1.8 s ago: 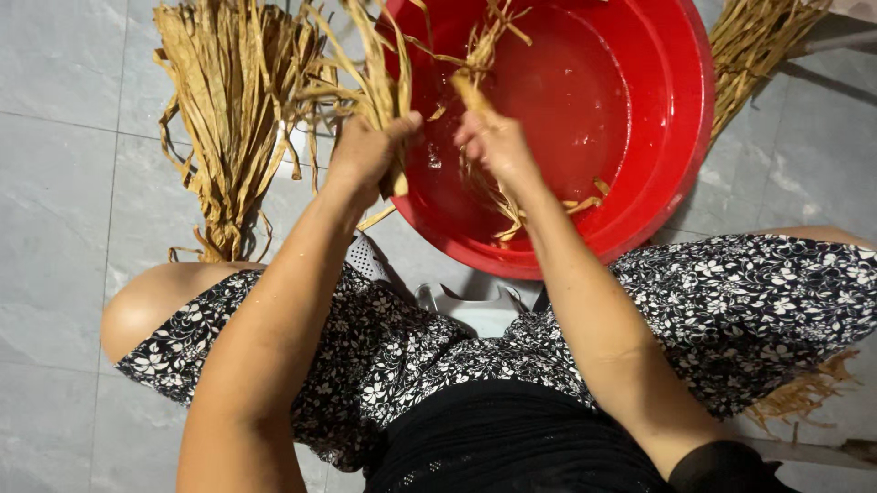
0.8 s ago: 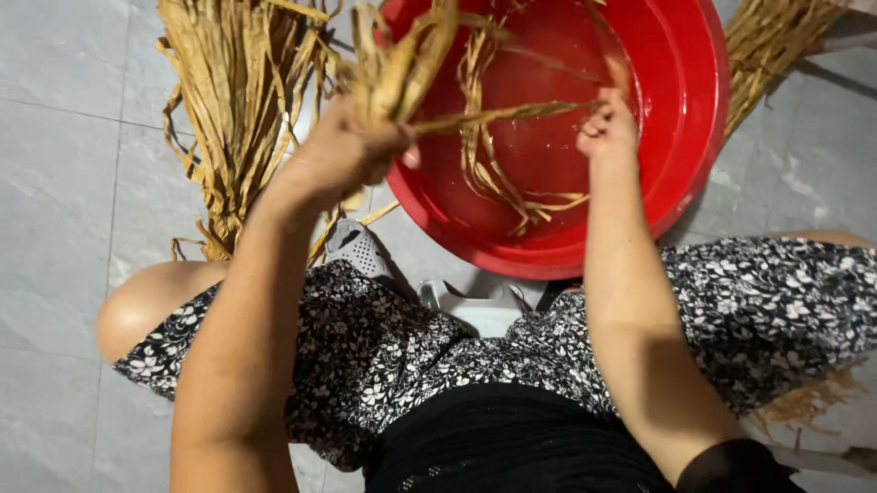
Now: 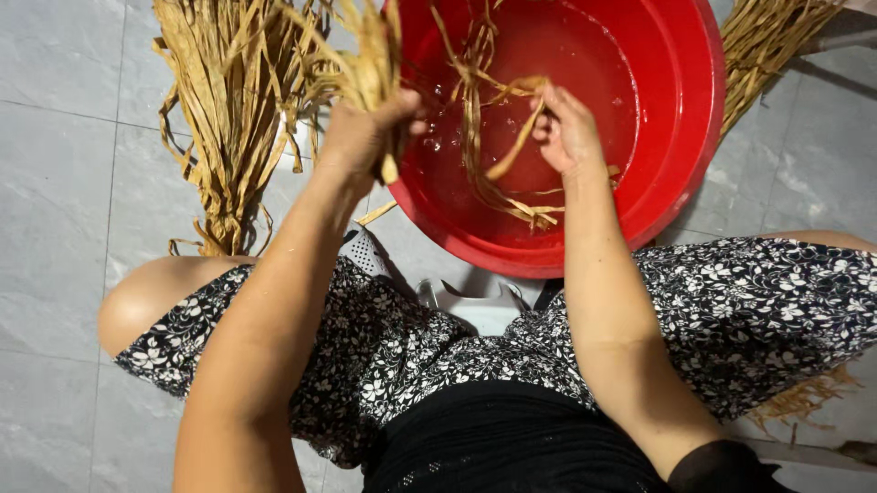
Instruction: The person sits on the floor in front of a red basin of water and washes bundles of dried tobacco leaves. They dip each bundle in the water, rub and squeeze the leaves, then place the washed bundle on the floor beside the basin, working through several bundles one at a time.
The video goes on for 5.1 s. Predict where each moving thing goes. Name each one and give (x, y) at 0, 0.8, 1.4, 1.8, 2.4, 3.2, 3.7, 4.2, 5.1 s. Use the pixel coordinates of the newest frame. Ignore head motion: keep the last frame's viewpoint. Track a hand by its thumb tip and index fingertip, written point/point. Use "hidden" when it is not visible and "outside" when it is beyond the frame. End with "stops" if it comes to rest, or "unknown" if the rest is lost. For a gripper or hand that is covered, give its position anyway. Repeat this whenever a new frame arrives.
small bunch of wet tobacco leaves: (367, 71) (450, 116) (276, 36) (314, 39) (441, 100) (231, 31) (287, 36) (293, 44) (421, 69)
left hand: (413, 99)/(408, 100) (470, 168)/(463, 174) outside/(281, 2) (356, 44)/(354, 47) (468, 150)/(457, 168) outside/(174, 9) (292, 1)/(305, 7) (316, 21)/(318, 16) (456, 113)/(456, 110)
right hand: (548, 92)/(537, 95) (524, 93)/(515, 99) (498, 164)/(506, 161) (516, 129)/(509, 136) (524, 89)/(512, 91) (484, 180)/(488, 179) (573, 87)/(563, 84) (566, 116)/(559, 114) (515, 81)/(515, 77)

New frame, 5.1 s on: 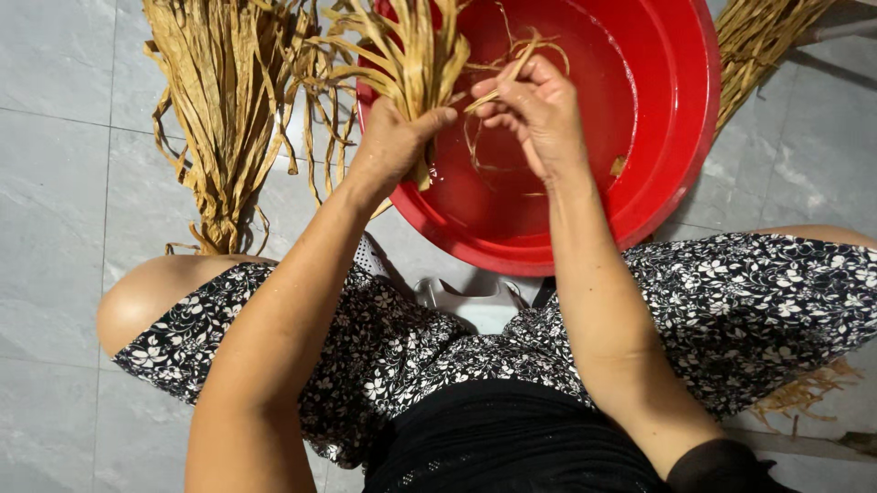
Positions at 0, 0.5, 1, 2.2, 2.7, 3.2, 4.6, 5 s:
small bunch of wet tobacco leaves: (415, 68) (378, 56) (358, 65) (248, 28) (346, 61) (448, 101) (372, 67) (438, 100)
left hand: (451, 112)/(451, 110) (406, 103)/(407, 112) (390, 86)/(386, 88) outside/(267, 5) (382, 82)/(381, 85) (468, 144)/(469, 147) (407, 98)/(409, 94) (463, 149)/(459, 161)
right hand: (509, 79)/(510, 75) (610, 66)/(600, 59) (521, 127)/(518, 128) (607, 53)/(593, 60) (528, 124)/(522, 129) (523, 68)/(515, 68) (551, 65)/(537, 69) (553, 54)/(530, 53)

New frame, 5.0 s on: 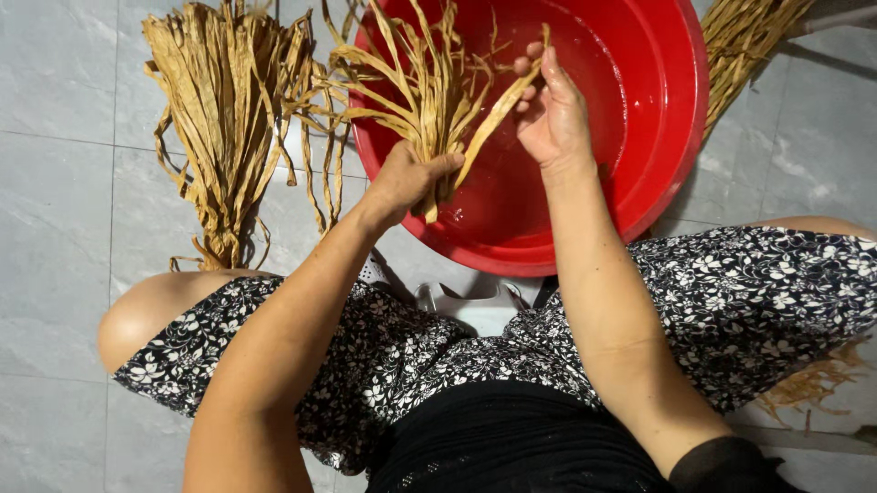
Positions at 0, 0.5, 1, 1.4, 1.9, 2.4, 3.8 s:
small bunch of wet tobacco leaves: (432, 107) (429, 111) (400, 94) (442, 101) (534, 109) (497, 148) (515, 96)
left hand: (458, 154)/(455, 166) (450, 157)/(443, 171) (427, 148)/(422, 139) (481, 207)/(464, 164) (436, 182)/(426, 159) (456, 177)/(453, 147) (422, 75)/(420, 50)
right hand: (542, 57)/(521, 58) (541, 89)/(525, 95) (450, 133)/(432, 143) (457, 134)/(445, 140) (563, 139)/(566, 139) (533, 202)/(539, 201) (503, 170)/(512, 184)

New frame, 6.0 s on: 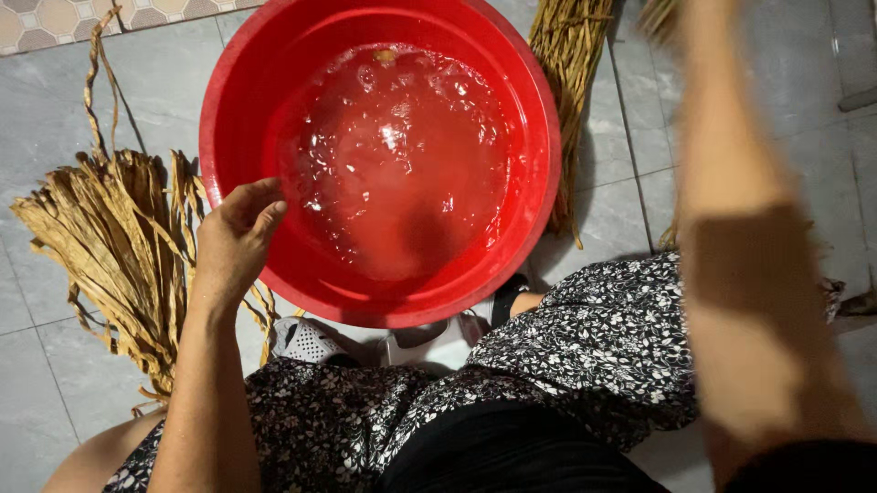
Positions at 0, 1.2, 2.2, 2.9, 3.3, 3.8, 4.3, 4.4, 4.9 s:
large tied bundle of dried tobacco leaves: (123, 260) (123, 260) (189, 265) (190, 265) (185, 265) (224, 257) (254, 249) (247, 259) (236, 271)
left hand: (281, 204)/(276, 184) outside (222, 306)/(171, 317) (201, 302)/(188, 300) (205, 297)/(193, 292) (293, 308)/(252, 318) (310, 294)/(307, 278) (294, 297)/(300, 289) (303, 299)/(302, 290)

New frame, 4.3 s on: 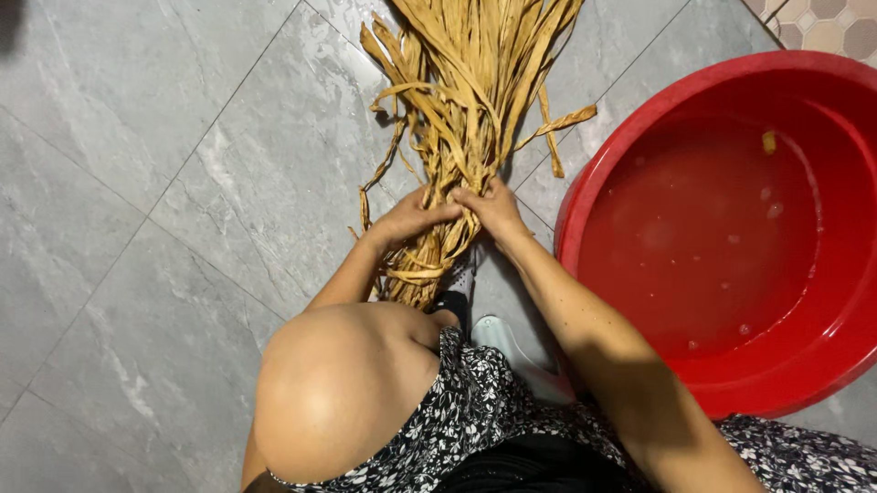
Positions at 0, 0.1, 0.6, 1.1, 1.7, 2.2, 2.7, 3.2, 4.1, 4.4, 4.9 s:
large tied bundle of dried tobacco leaves: (463, 130) (448, 129) (439, 130) (398, 110) (407, 91) stops
small bunch of long tobacco leaves: hidden (485, 156) (489, 159) (548, 115) (850, 106) (770, 151) (730, 174) (708, 154) (712, 116) (681, 122) (698, 124)
left hand: (457, 209)/(457, 189) (438, 192)/(438, 187) (442, 202)/(442, 192) (379, 187)/(362, 165) (357, 192)/(335, 173) (317, 136)/(280, 101) (555, 16)/outside (597, 157)/(596, 105) (624, 194)/(632, 215) (609, 158)/(607, 177) (624, 155)/(632, 185)
right hand: (461, 191)/(470, 179) (467, 187)/(471, 179) (468, 186)/(463, 188) (550, 118)/(537, 122) outside unknown

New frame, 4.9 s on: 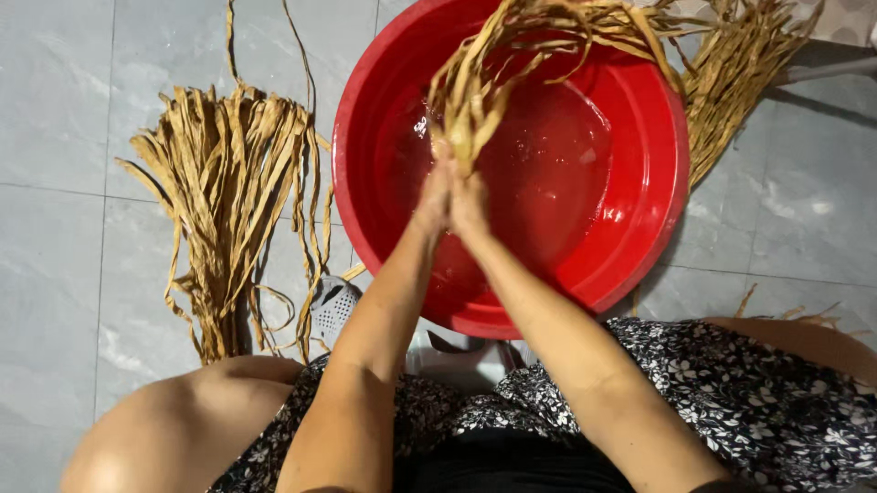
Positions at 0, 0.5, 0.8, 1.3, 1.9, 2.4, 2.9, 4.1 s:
small bunch of long tobacco leaves: (480, 75) (489, 60) (482, 64) (481, 64) (503, 94) (515, 125) (476, 101) (469, 101)
left hand: (445, 135)/(472, 151) (460, 143)/(487, 161) (438, 133)/(472, 155) (421, 124)/(459, 147) (484, 210)/(458, 184) (483, 168)/(496, 191) (441, 117)/(484, 132) (445, 125)/(476, 144)
right hand: (453, 153)/(450, 165) (471, 152)/(456, 156) (449, 154)/(449, 179) (447, 161)/(442, 179) (506, 150)/(497, 168) (483, 177)/(483, 176) (464, 139)/(468, 121) (454, 125)/(453, 158)

